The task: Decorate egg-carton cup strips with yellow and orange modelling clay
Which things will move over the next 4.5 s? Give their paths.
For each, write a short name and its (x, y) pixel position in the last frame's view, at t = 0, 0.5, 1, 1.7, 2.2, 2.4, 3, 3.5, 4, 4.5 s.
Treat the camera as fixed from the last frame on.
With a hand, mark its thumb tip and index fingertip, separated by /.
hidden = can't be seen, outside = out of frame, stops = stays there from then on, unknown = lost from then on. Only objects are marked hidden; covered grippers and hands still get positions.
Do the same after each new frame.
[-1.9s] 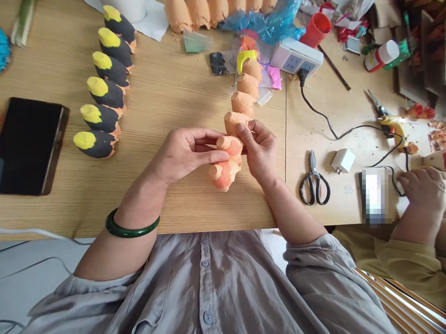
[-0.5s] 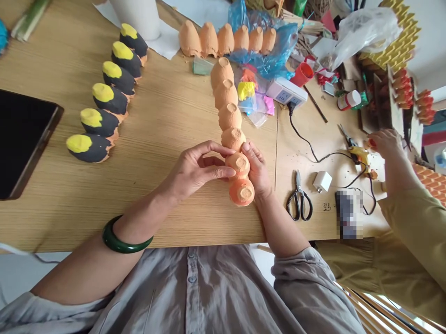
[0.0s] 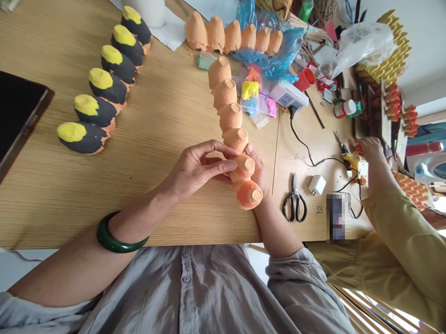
orange egg-carton strip with orange clay patches: (234, 133) (240, 139) (240, 140) (243, 141) (246, 136) (244, 137) (245, 138) (250, 138) (252, 133) (263, 123)
left hand: (243, 163)/(236, 158) (246, 164)/(240, 152) (244, 169)/(238, 154) (245, 166)/(241, 153) (241, 171)/(237, 153) (238, 172)/(234, 154) (241, 171)/(231, 156) (237, 158)/(240, 148) (242, 168)/(238, 149) (233, 146)/(235, 151)
right hand: (243, 140)/(238, 152) (244, 138)/(244, 153) (243, 137)/(245, 154) (247, 136)/(249, 154) (244, 137)/(245, 152) (239, 138)/(243, 154) (239, 139)/(242, 156) (246, 135)/(246, 152) (243, 137)/(248, 158) (259, 132)/(254, 148)

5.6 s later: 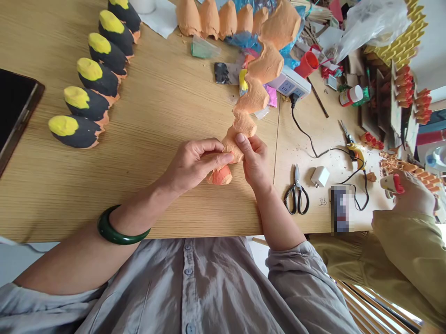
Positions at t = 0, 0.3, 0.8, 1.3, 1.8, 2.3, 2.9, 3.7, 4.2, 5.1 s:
orange egg-carton strip with orange clay patches: (249, 107) (248, 108) (247, 111) (243, 111) (242, 121) (239, 126) (212, 142) (212, 130) (212, 141) (212, 141)
small clear bag of yellow clay: (243, 79) (243, 79) (243, 79) (243, 79) (243, 79) (243, 79) (243, 79) (243, 79) (291, 63) (276, 107)
left hand: (242, 154)/(226, 165) (235, 145)/(221, 164) (238, 157)/(229, 162) (228, 145)/(212, 158) (242, 158)/(233, 158) (228, 138)/(221, 154) (214, 135)/(207, 122) (217, 150)/(215, 130) (222, 130)/(227, 123) (247, 123)/(245, 128)
right hand: (229, 128)/(232, 140) (233, 125)/(234, 143) (232, 127)/(235, 143) (224, 131)/(229, 143) (228, 122)/(236, 148) (224, 127)/(236, 151) (214, 143)/(226, 155) (250, 103)/(244, 103) (273, 87)/(265, 93) (253, 125)/(254, 130)

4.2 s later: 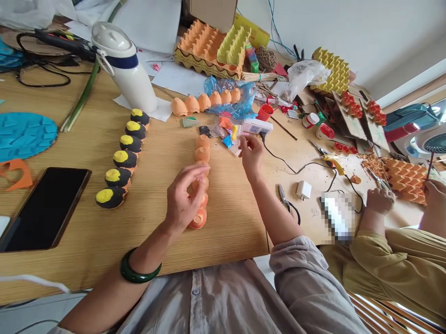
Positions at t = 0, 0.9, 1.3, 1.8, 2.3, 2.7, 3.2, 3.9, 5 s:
small clear bag of yellow clay: (236, 135) (230, 160) (222, 152) (225, 158) (225, 166) (212, 174) (206, 175) (205, 176) (206, 179)
left hand: (206, 176)/(210, 169) (227, 163)/(225, 167) (223, 166)/(226, 168) (223, 170)/(224, 172) (218, 154)/(214, 152) (206, 159)/(200, 171) (204, 163)/(200, 173) (202, 162)/(203, 165) (196, 159)/(202, 158)
right hand: (240, 136)/(236, 140) (230, 165)/(232, 168) (229, 168)/(228, 170) (232, 165)/(227, 162) (230, 164)/(224, 169) (223, 171)/(224, 170) (214, 177)/(203, 169) (207, 182)/(203, 176) (207, 181)/(207, 185)

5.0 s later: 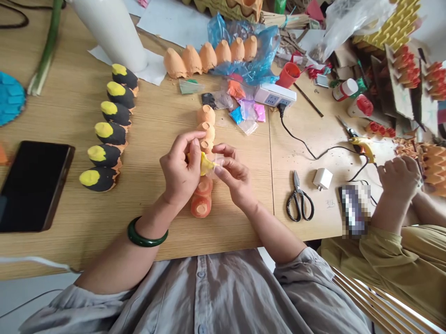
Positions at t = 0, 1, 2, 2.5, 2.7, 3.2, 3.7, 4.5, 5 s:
small clear bag of yellow clay: (209, 164) (205, 159) (209, 160) (213, 165) (215, 168) (216, 166) (214, 161) (211, 169) (188, 147)
left hand: (196, 137)/(204, 136) (196, 136)/(198, 137) (194, 138)/(201, 136) (200, 144)/(207, 140) (203, 146)/(210, 142) (204, 146)/(214, 146) (204, 143)/(209, 141) (221, 151)/(209, 165) (174, 121)/(180, 141)
right hand: (210, 167)/(210, 171) (233, 146)/(237, 150) (225, 153)/(225, 156) (218, 165)/(220, 171) (215, 169)/(218, 174) (213, 166)/(228, 175) (217, 159)/(224, 173) (221, 155)/(224, 167) (228, 145)/(229, 150)

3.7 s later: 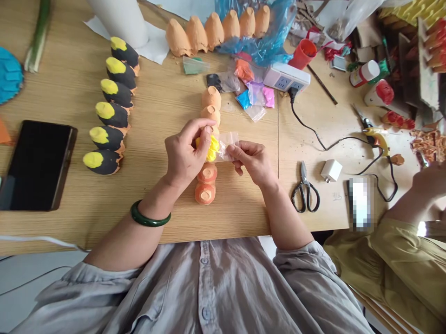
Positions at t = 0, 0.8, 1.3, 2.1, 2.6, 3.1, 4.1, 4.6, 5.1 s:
small clear bag of yellow clay: (220, 147) (216, 155) (193, 131) (203, 136) (210, 140) (211, 141) (226, 134) (225, 139) (226, 140)
left hand: (209, 126)/(215, 125) (227, 136)/(214, 151) (178, 99)/(185, 125) (195, 116)/(193, 131) (212, 116)/(203, 143) (210, 120)/(202, 144) (232, 146)/(219, 160) (224, 145)/(215, 161) (227, 146)/(219, 162)
right hand: (223, 143)/(230, 160) (228, 140)/(230, 153) (235, 130)/(235, 136) (228, 131)/(234, 145) (236, 140)/(235, 137) (236, 135)/(238, 138) (232, 148)/(231, 159) (236, 141)/(238, 139) (231, 154)/(229, 156)

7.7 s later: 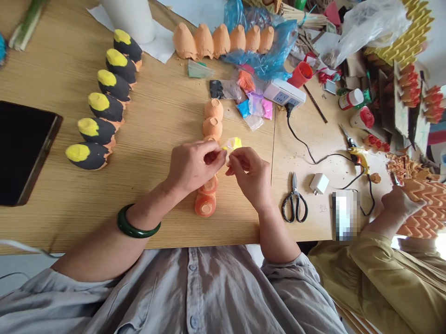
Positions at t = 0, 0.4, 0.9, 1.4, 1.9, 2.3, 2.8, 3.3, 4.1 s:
small clear bag of yellow clay: (233, 146) (227, 146) (227, 144) (226, 150) (230, 149) (225, 153) (224, 156) (225, 156) (221, 171)
left hand: (223, 151)/(214, 162) (222, 151)/(215, 147) (228, 146)/(219, 146) (225, 146)/(216, 144) (228, 149)/(228, 147) (225, 151)/(232, 149) (221, 152)/(228, 153) (233, 157)/(234, 152) (233, 154)/(227, 160)
right hand: (226, 155)/(230, 162) (223, 159)/(222, 164) (223, 159)/(224, 163) (221, 163)/(217, 166) (223, 162)/(220, 165) (226, 161)/(221, 168) (229, 161)/(225, 169) (240, 147)/(239, 156) (228, 156)/(232, 161)

